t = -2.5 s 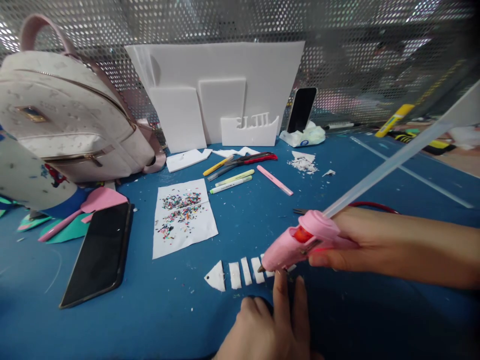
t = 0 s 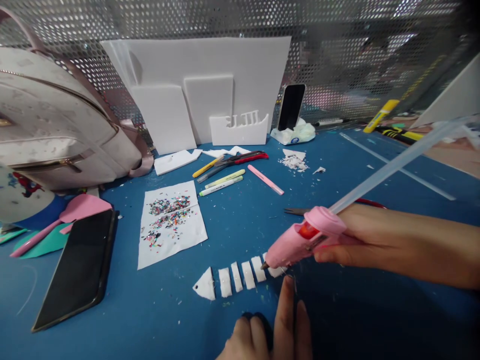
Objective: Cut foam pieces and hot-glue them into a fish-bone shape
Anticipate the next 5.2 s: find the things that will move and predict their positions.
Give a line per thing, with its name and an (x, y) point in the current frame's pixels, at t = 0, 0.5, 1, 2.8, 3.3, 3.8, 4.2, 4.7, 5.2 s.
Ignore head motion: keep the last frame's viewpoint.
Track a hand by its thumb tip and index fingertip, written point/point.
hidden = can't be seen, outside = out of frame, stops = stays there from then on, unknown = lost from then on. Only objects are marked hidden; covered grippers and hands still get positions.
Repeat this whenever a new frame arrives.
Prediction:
pink hot glue gun: (309, 235) (307, 235) (305, 235) hidden hidden (310, 240) (310, 237) (311, 228) (358, 233)
right hand: (317, 257)/(276, 249) (311, 254)/(273, 248) (308, 256)/(272, 251) unknown

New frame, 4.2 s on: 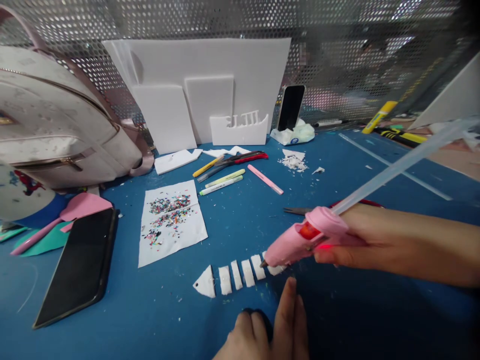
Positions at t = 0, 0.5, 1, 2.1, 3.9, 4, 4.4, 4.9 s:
pink hot glue gun: (308, 235) (310, 226) (355, 231) (370, 250) (345, 218) (344, 218) (335, 222) (328, 225)
right hand: (312, 259)/(276, 249) (313, 252)/(290, 257) (360, 259)/(326, 246) (381, 285)/(333, 258) (349, 240)/(347, 251) (350, 239)/(346, 251) (341, 244)/(340, 253) (337, 249)/(306, 254)

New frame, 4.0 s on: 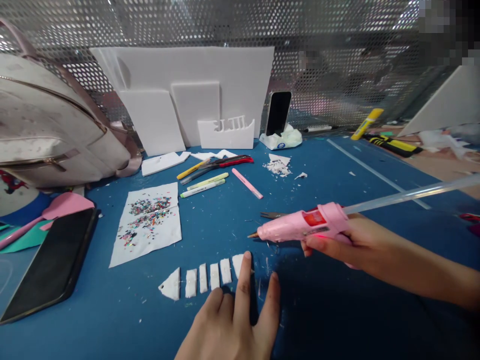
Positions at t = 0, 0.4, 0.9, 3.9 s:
pink hot glue gun: (307, 224) (297, 228) (280, 231) hidden
left hand: (250, 321)/(272, 278) (236, 319)/(273, 278) (268, 315)/(277, 274) (262, 310)/(274, 273)
right hand: (308, 245)/(308, 257) (298, 249)/(301, 259) (282, 254)/(258, 258) unknown

